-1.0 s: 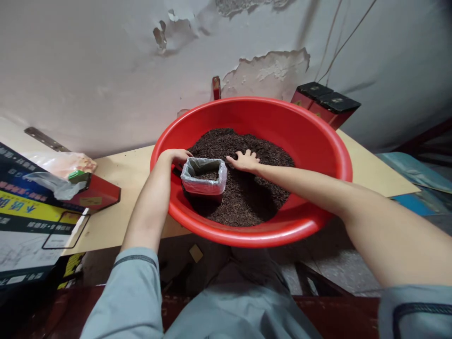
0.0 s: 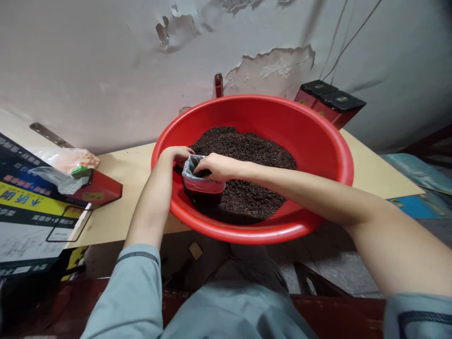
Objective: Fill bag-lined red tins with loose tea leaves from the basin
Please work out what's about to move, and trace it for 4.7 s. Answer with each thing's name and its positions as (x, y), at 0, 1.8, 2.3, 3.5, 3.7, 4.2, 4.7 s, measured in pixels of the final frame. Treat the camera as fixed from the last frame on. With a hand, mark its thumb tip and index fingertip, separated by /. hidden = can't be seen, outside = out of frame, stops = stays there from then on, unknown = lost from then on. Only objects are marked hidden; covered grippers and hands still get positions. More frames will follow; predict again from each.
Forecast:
right hand: (201, 177)/(193, 179) (188, 160)/(186, 153) (233, 195)/(225, 169) (206, 155)/(205, 148) (231, 165)/(235, 146) (235, 159)/(231, 148) (190, 164)/(189, 155)

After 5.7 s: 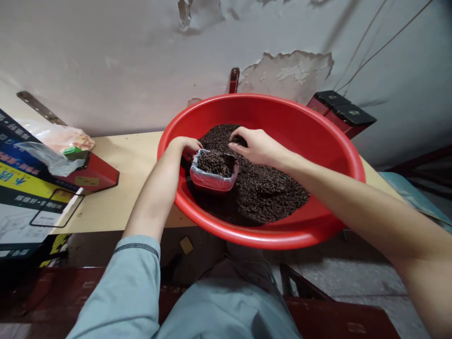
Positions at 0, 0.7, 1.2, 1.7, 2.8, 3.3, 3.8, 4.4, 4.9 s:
right hand: (229, 148)/(228, 143) (210, 189)/(198, 161) (208, 197)/(192, 168) (210, 191)/(196, 162) (235, 167)/(237, 158) (219, 155)/(219, 143) (200, 163)/(193, 157) (208, 194)/(194, 164) (233, 164)/(235, 156)

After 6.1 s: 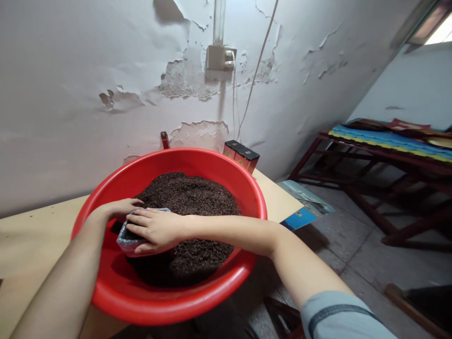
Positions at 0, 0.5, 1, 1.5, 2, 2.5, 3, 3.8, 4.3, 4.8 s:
red tea tin: (143, 241) (145, 239) (151, 238) (152, 241) (152, 250) (150, 248) (150, 248) (150, 248) (150, 245) (144, 244)
clear plastic liner bag: (132, 235) (132, 235) (132, 235) (146, 237) (148, 239) (141, 230) (140, 234) (142, 230) (139, 233) (130, 236)
left hand: (143, 211)/(144, 209) (148, 195)/(150, 191) (130, 204)/(131, 197) (138, 207)/(141, 224) (138, 222)/(129, 218) (114, 218)/(114, 202) (101, 218)/(106, 209) (144, 221)/(146, 210) (133, 248)/(149, 213) unknown
right hand: (133, 254)/(126, 227) (138, 253)/(130, 222) (149, 248)/(134, 213) (152, 222)/(159, 228) (160, 223)/(162, 216) (161, 215)/(162, 209) (160, 208)/(161, 202) (141, 222)/(143, 221) (145, 223)/(143, 228) (137, 221)/(142, 224)

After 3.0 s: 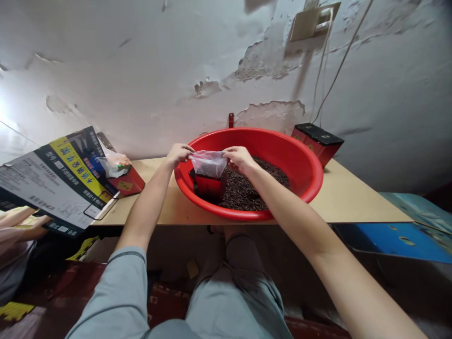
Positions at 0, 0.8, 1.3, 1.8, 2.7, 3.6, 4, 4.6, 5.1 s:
red tea tin: (210, 185) (210, 185) (210, 181) (211, 164) (219, 178) (210, 188) (209, 186) (211, 185) (211, 182)
clear plastic liner bag: (209, 163) (209, 162) (207, 162) (205, 146) (211, 161) (203, 170) (208, 168) (212, 167) hidden
black tin lid: hidden hidden hidden hidden hidden hidden (196, 169) (199, 167) (213, 168)
left hand: (190, 155)/(193, 151) (210, 162)/(212, 158) (201, 179)/(212, 164) unknown
right hand: (221, 156)/(222, 153) (208, 166)/(208, 167) (210, 166)/(208, 169) (209, 154)/(211, 157) (223, 166)/(215, 171) (221, 182)/(215, 187) (215, 198)/(210, 184) (219, 185)/(219, 188) (224, 185)/(216, 184)

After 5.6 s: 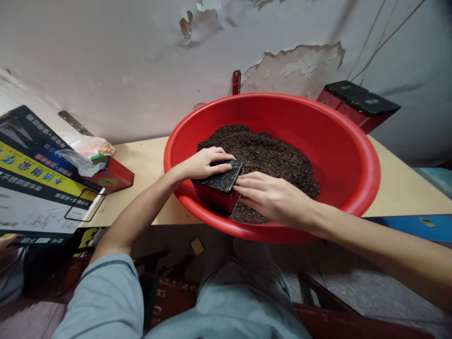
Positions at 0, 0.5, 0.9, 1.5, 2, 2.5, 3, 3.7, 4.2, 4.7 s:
red tea tin: (218, 191) (221, 195) (214, 189) (258, 170) (268, 175) hidden (380, 47) (333, 91) (322, 91) (324, 97)
black tin lid: (221, 176) (224, 186) (215, 178) (259, 121) (271, 125) hidden outside (340, 80) (321, 84) (323, 89)
left hand: (230, 169)/(236, 163) (230, 172)/(227, 173) (210, 153)/(216, 164) (256, 148)/(244, 110) (249, 135)/(241, 111) unknown
right hand: (241, 195)/(233, 192) (212, 192)/(224, 157) (218, 199)/(222, 162) (264, 135)/(266, 109) (302, 125)/(275, 118) unknown

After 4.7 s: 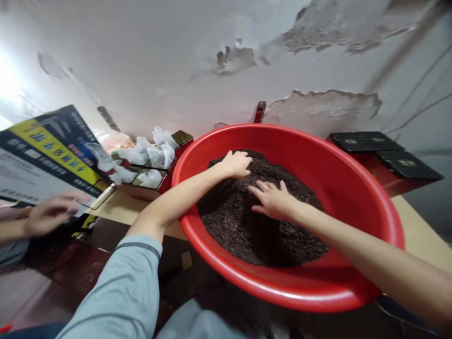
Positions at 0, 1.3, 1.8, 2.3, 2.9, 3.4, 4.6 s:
red tea tin: (182, 143) (250, 144) (254, 165) (246, 164) (251, 175) (252, 175) (247, 185)
clear plastic liner bag: hidden hidden hidden hidden (247, 168) (261, 156) (251, 152)
left hand: (248, 171)/(250, 163) (226, 156)/(223, 159) (243, 163)/(239, 166) (246, 169)/(248, 167) (261, 161)/(260, 144) unknown
right hand: (254, 205)/(249, 187) (259, 165)/(253, 145) (256, 180)/(263, 179) (253, 177)/(260, 182) (246, 173)/(252, 157) (263, 162)/(264, 157) (264, 170)/(252, 168)

